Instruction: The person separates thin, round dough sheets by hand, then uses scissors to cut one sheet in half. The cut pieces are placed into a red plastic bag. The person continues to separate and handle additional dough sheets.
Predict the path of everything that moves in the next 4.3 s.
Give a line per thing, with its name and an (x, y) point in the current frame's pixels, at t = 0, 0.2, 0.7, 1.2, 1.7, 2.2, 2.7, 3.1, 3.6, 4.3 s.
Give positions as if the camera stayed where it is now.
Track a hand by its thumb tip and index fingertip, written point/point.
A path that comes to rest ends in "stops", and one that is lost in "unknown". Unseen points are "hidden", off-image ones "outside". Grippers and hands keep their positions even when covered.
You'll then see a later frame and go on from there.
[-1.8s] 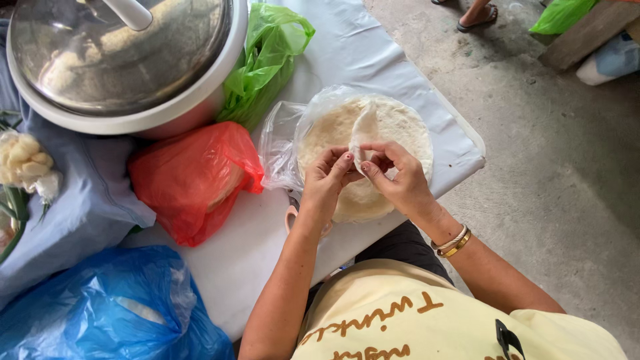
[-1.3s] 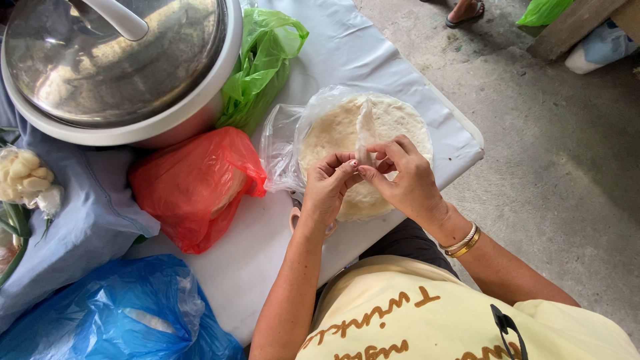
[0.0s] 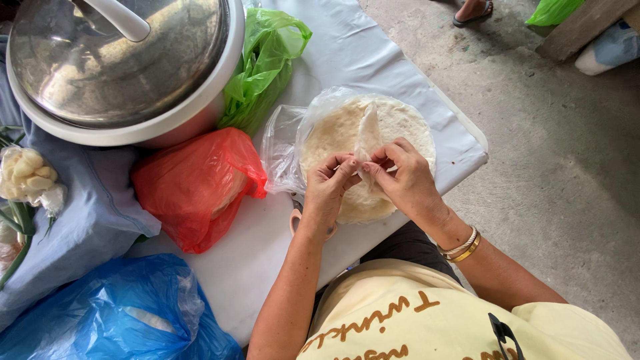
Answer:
thin round dough sheet: (368, 150) (367, 150) (368, 155) (360, 158) (357, 160) (351, 162) stops
left hand: (353, 163)/(357, 161) (356, 168)/(357, 169) (347, 170)/(341, 176) (345, 174)/(335, 179) (338, 169)/(329, 151) (347, 174)/(343, 144) (340, 177)/(345, 144) (346, 169)/(341, 140) (343, 171)/(341, 139) (337, 172)/(342, 145)
right hand: (367, 165)/(375, 162) (366, 166)/(375, 164) (367, 161)/(377, 163) (354, 163)/(364, 145) (363, 152)/(366, 148) (350, 161)/(352, 142) (353, 158)/(350, 149) (353, 152)/(353, 144) (348, 155)/(349, 151) (351, 162)/(349, 156)

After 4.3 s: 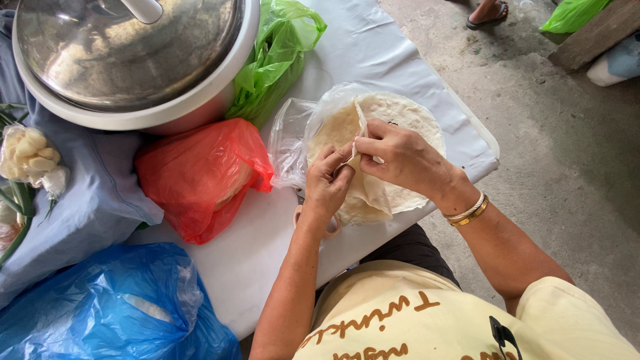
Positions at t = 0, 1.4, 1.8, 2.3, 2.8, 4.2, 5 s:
left hand: (348, 167)/(355, 140) (344, 175)/(351, 144) (340, 156)/(333, 160) (326, 168)/(316, 169) (330, 146)/(324, 140) (319, 146)/(321, 137) (324, 151)/(325, 141)
right hand: (364, 157)/(363, 152) (360, 141)/(364, 128) (359, 140)/(364, 138) (373, 126)/(373, 120) (334, 131)/(331, 124) (386, 119)/(394, 120) (362, 106)/(375, 104)

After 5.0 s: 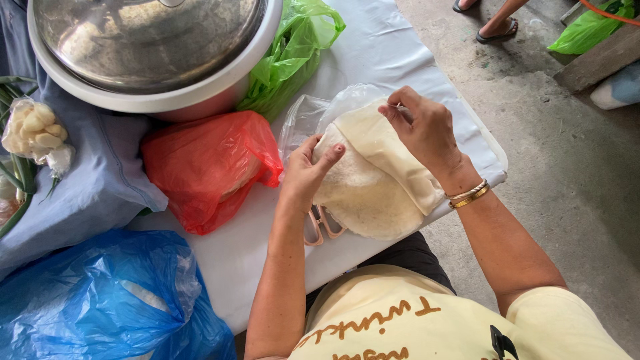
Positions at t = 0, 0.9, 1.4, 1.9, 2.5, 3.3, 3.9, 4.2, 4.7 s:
thin round dough sheet: (385, 160) (472, 118) (545, 94) (545, 131) (319, 251) (201, 288) (251, 248) (251, 245) (251, 238)
left hand: (340, 149)/(340, 139) (323, 138)/(331, 139) (326, 140)/(329, 147) (368, 166)/(328, 116) (303, 267)/(292, 218) (127, 330)/(126, 318) (198, 226)/(197, 220) (200, 222)/(198, 216) (193, 232)/(186, 217)
right hand: (381, 108)/(394, 106) (546, 71)/(555, 77) (625, 64)/(631, 65) (549, 90)/(568, 81) (294, 255)/(299, 248) (262, 252)/(274, 248) (278, 205)/(269, 197) (273, 195)/(266, 195) (277, 194)/(269, 186)

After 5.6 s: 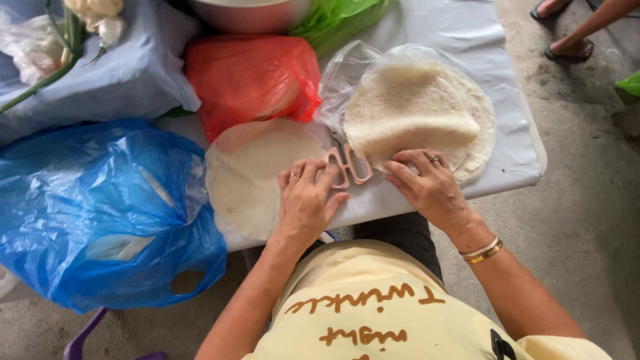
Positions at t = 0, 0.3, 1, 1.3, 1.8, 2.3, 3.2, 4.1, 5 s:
thin round dough sheet: (412, 120) (426, 125) (425, 125) (429, 125) (428, 125) (429, 124) (424, 125) (413, 136) (415, 144)
pink-handled scissors: (346, 161) (356, 152) (357, 126) (357, 126) (357, 126) (357, 126) (357, 126) hidden hidden
left hand: (340, 194)/(334, 173) (354, 176)/(367, 159) (365, 159)/(371, 154) (368, 151)/(372, 154) (372, 151)/(379, 149) (375, 150)/(379, 151) (378, 147)/(380, 156) (372, 160)/(366, 149) (382, 148)/(382, 140)
right hand: (389, 181)/(389, 167) (421, 172)/(423, 164) (398, 182)/(414, 168) (387, 162)/(399, 153) (389, 154)/(395, 146) (396, 148)/(402, 148) (393, 148)/(399, 142) (403, 149)/(403, 142) (391, 144)/(397, 136)

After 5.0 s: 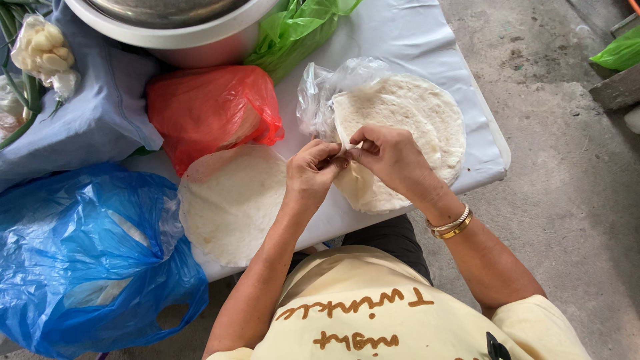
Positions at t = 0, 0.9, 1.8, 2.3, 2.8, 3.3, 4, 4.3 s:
thin round dough sheet: (378, 148) (375, 155) (382, 150) (387, 152) (393, 160) (381, 160) (455, 143) (492, 147)
left hand: (344, 158)/(343, 150) (347, 143)/(346, 132) (338, 154)/(345, 145) (374, 148)/(363, 133) (339, 141)/(335, 150) (368, 162)/(353, 147) (321, 119)/(319, 135) (317, 110)/(318, 126)
right hand: (350, 154)/(355, 144) (375, 153)/(381, 145) (392, 146)/(399, 132) (376, 145)/(378, 137) (428, 142)/(431, 139) (384, 144)/(389, 137) (505, 121)/(499, 127) (563, 126)/(554, 132)

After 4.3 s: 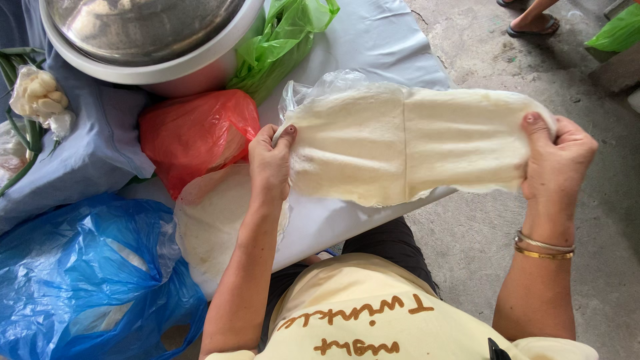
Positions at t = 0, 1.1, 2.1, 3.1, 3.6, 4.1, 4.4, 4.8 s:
thin round dough sheet: (468, 140) (495, 114) (347, 153) (356, 147) stops
thin round dough sheet: (346, 147) (299, 107) stops
left hand: (290, 124)/(293, 138) (373, 184)/(352, 118) (287, 153)/(296, 158) (303, 146)/(295, 136) (302, 156)/(285, 130) (299, 155)/(284, 134) stops
right hand: (532, 112)/(525, 119) (539, 79)/(535, 89) (326, 165)/(330, 153) (315, 170)/(321, 165) (315, 176)/(325, 167) (312, 177)/(321, 171) (315, 175)/(320, 171) (319, 173)/(320, 172)

